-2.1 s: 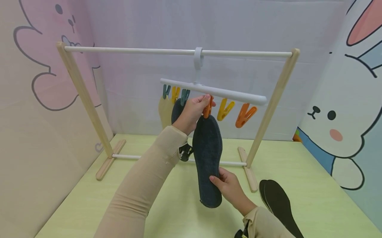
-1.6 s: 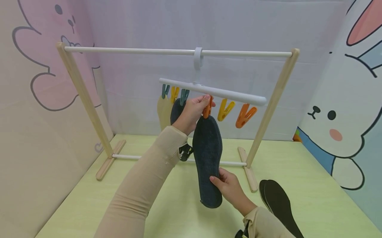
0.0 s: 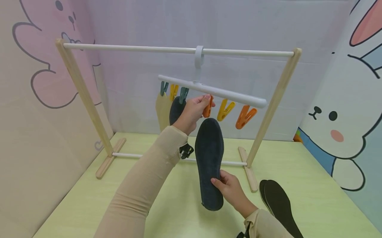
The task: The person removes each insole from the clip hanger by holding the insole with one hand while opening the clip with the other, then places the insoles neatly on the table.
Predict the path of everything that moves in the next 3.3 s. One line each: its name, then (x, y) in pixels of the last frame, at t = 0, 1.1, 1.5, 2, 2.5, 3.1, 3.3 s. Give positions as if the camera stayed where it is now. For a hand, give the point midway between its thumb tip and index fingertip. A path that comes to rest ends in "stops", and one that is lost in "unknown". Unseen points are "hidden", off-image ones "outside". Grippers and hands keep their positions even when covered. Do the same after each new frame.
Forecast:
dark blue insole: (209, 163) (221, 166) (228, 170) (237, 172) (252, 176) (266, 179) (275, 182)
right hand: (210, 177) (221, 182) (229, 186) (239, 188) (253, 193) (269, 194) (277, 198)

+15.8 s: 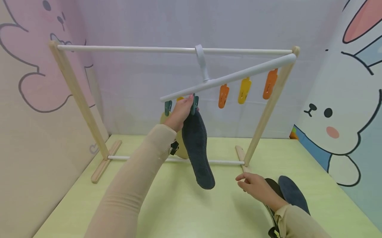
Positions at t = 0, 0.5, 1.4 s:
right hand: (235, 182) (222, 172) unknown

